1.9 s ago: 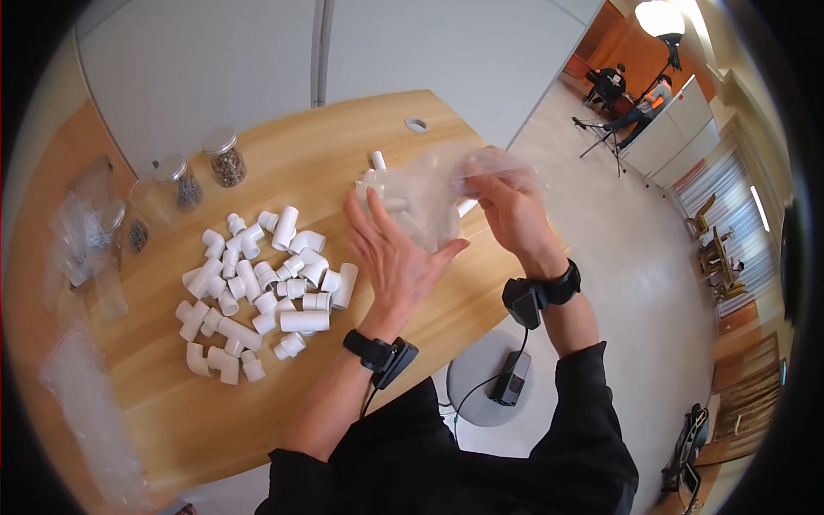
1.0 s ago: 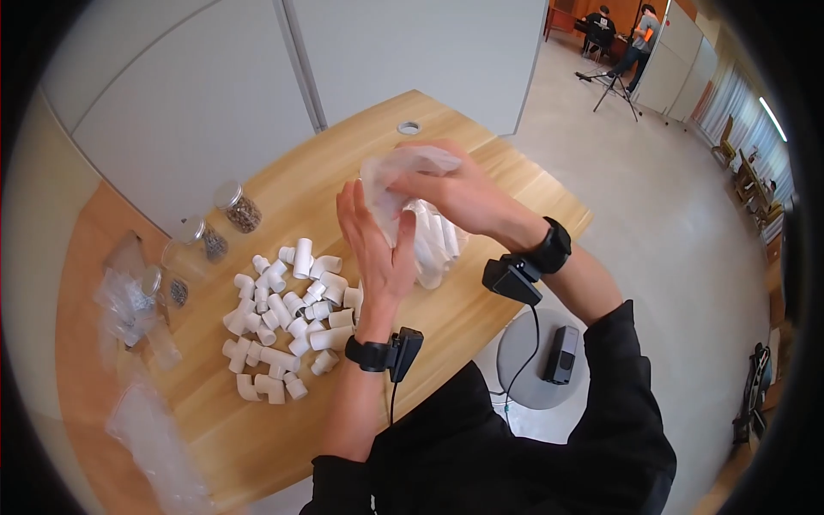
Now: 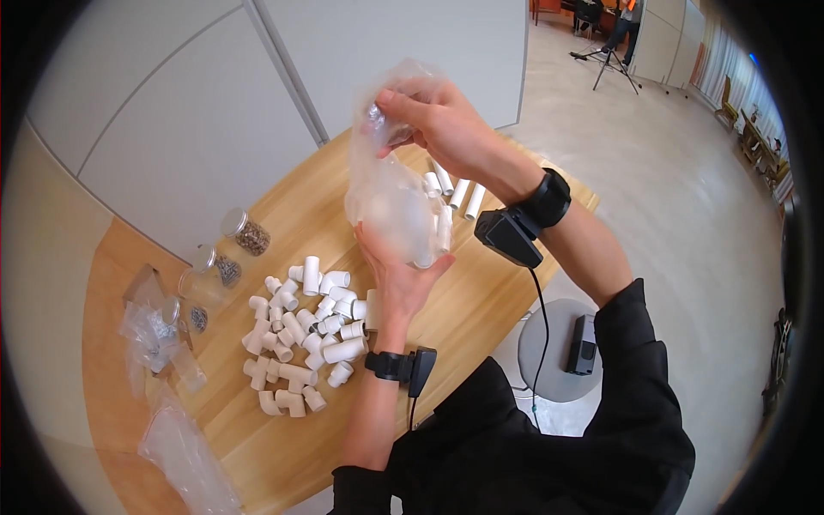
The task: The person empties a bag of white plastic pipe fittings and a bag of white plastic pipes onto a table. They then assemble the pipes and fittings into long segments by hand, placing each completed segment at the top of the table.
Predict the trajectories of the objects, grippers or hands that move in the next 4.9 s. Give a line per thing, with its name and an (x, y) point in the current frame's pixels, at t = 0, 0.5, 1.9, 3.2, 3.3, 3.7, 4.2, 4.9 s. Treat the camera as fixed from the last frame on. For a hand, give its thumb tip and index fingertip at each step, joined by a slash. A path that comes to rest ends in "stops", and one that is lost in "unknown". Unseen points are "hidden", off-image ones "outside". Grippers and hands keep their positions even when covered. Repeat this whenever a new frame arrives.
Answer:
clear plastic bag: (393, 170) (390, 191) (386, 175) (376, 171) (360, 175) (360, 171) (400, 151) (437, 126)
white plastic pipe: hidden hidden (427, 259) (435, 253) (427, 257) (414, 262) (420, 256) (395, 227)
left hand: (452, 257)/(359, 224) (452, 272)/(366, 239) (442, 267)/(374, 247) (423, 267)/(398, 254) (423, 265)/(397, 254) (416, 262)/(394, 257) (428, 260)/(406, 273) (396, 234)/(396, 258)
right hand: (379, 96)/(362, 115) (354, 127)/(348, 142) (370, 59)/(351, 80) (392, 23)/(370, 44) (339, 30)/(324, 59) (336, 27)/(338, 53) (405, 0)/(403, 22) (499, 5)/(498, 26)

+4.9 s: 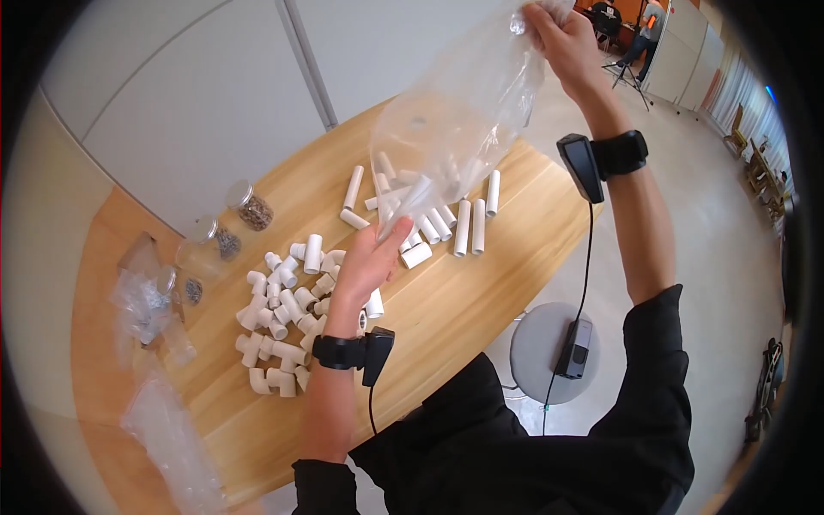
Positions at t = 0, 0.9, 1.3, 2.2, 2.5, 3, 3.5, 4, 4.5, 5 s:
clear plastic bag: (457, 113) (489, 85) (509, 68) (149, 277) (98, 382) (126, 474) (146, 468) (158, 451) (158, 453) (172, 435)
white plastic pipe: (404, 210) (395, 187) (418, 206) (381, 202) stops
left hand: (406, 217)/(402, 241) (390, 185)/(402, 219) (416, 220)/(395, 226) (146, 297)/(186, 277) (84, 393)/(91, 388) (70, 449)/(72, 438) (130, 492)/(157, 489) (160, 495)/(167, 499) (132, 444)/(106, 426) (189, 448)/(161, 430)
right hand: (529, 6)/(525, 26) (569, 7)/(556, 16) outside (211, 42)/(201, 18) (135, 395)/(109, 376) (203, 512)/(209, 506) (132, 470)/(141, 480) (199, 495)/(221, 513) outside (307, 415)/(307, 406)

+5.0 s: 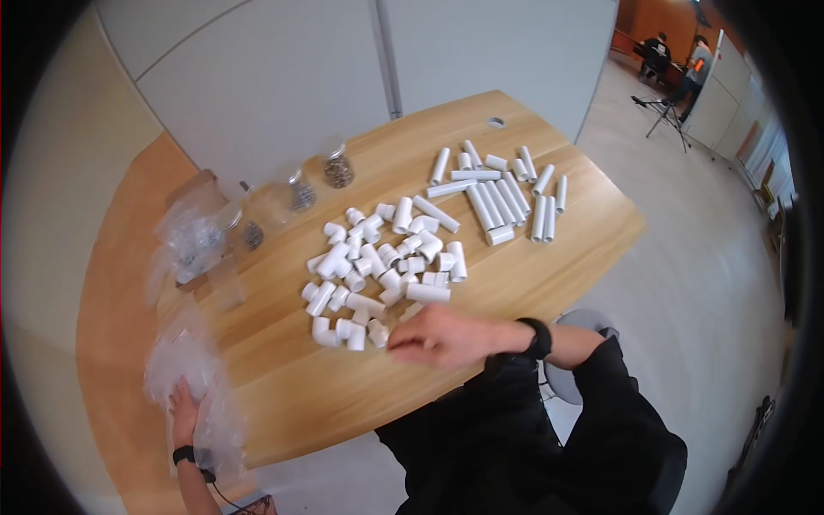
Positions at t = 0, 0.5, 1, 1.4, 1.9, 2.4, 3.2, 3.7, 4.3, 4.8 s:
left hand: (209, 400)/(178, 377) (143, 284)/(147, 286) (246, 242)/(256, 250) (235, 232)/(246, 235) (292, 240)/(290, 247) (265, 244)/(274, 246) (265, 244)/(277, 251) (289, 240)/(300, 245) (457, 278)/(442, 274) (467, 260)/(468, 268)
right hand: (399, 357)/(396, 350) (459, 277)/(455, 268) (431, 268)/(427, 257) (332, 364)/(339, 340) (298, 354)/(308, 361) (304, 359)/(312, 351) (299, 360)/(311, 364) (351, 332)/(353, 335) (428, 158)/(415, 162) (398, 174)/(397, 172)

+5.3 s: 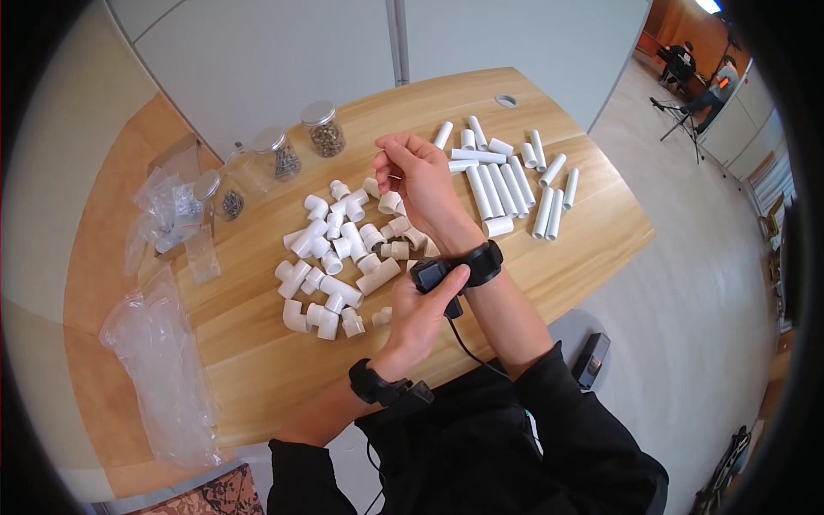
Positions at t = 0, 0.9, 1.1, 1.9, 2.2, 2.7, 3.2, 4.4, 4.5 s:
white plastic pipe: (428, 194) (428, 194) (428, 194) (438, 182) stops
white plastic tee fitting: (414, 289) (414, 289) (414, 289) (414, 289) (426, 292) (411, 293) (387, 275) (253, 250) (255, 250)
left hand: (463, 269)/(460, 267) (357, 231)/(371, 233) (312, 217)/(327, 225) (429, 313)/(418, 286) (418, 309)/(411, 291) (408, 307)/(401, 289) (392, 285)/(378, 269) (258, 254)/(248, 248) (260, 256)/(249, 247)
right hand: (388, 141)/(376, 146) (452, 127)/(448, 134) (462, 169)/(463, 164) (459, 188)/(465, 177) (455, 218)/(455, 199) (454, 233)/(452, 211) (452, 213)/(452, 200) stops

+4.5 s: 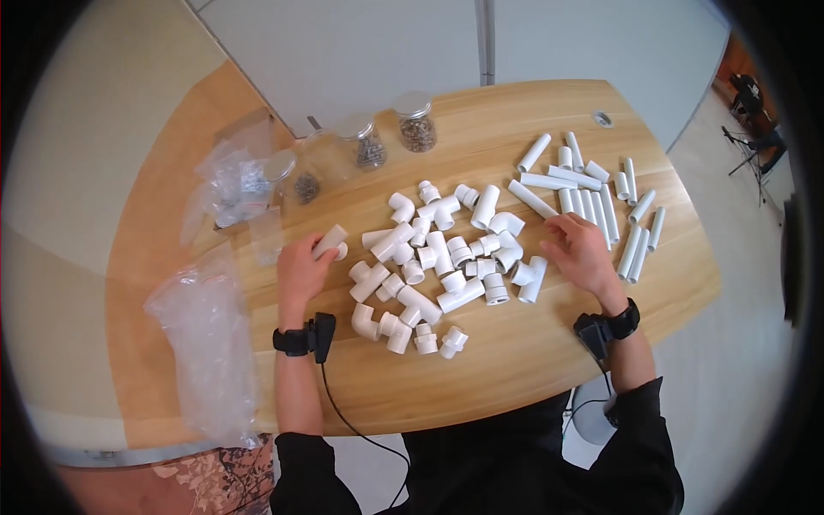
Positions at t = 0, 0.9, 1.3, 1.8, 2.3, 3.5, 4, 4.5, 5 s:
white plastic tee fitting: (393, 242) (393, 242) (393, 242) (393, 242) (393, 242) (393, 242) (393, 242) (394, 244) (372, 246)
left hand: (334, 252)/(322, 239) (335, 252)/(328, 240) (335, 250)/(326, 239) (338, 253)/(332, 240) (343, 253)/(335, 241) (345, 255)/(337, 242) (348, 256)/(340, 243) (389, 263)/(379, 245) (358, 255)/(351, 242)
right hand: (546, 247)/(549, 227) (558, 234)/(563, 216) (556, 235)/(561, 218) (565, 235)/(569, 214) (566, 253)/(571, 234) (527, 246)/(524, 225) (456, 224)/(444, 214) (436, 232)/(425, 230) (454, 236)/(447, 228)

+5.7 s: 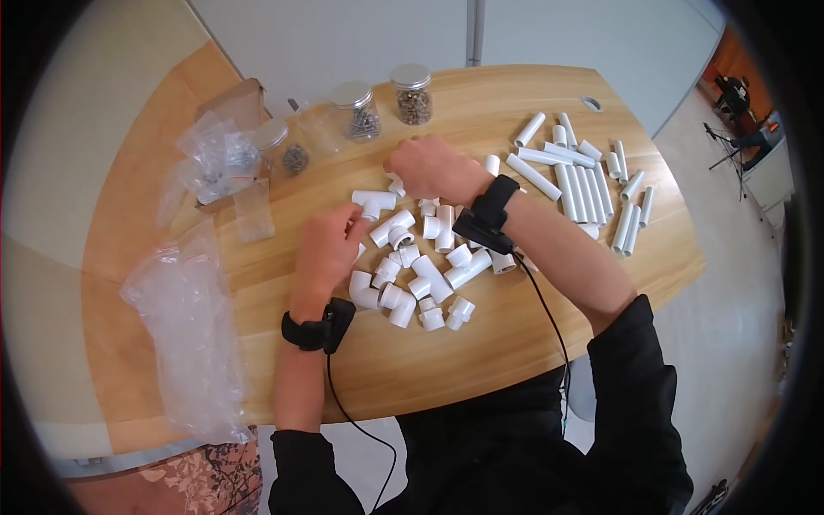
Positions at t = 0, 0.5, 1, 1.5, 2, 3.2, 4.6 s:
white plastic pipe: (533, 176) (533, 176) (533, 176) (533, 176) (533, 176) (531, 175) (488, 202)
white plastic elbow fitting: (397, 182) (398, 176) (356, 214) (317, 202) (320, 196) (331, 200) (403, 209)
left hand: (366, 223)/(361, 214) (359, 218)/(345, 191) (387, 242)/(377, 194) (322, 194)/(324, 187) (313, 192)/(324, 185) (331, 198)/(334, 185) (418, 212)/(418, 194)
right hand: (410, 180)/(400, 175) (416, 191)/(397, 186) (402, 237)/(369, 237) (478, 171)/(467, 160) (539, 168)/(537, 159) (544, 189)/(540, 174) (518, 216)/(509, 192)

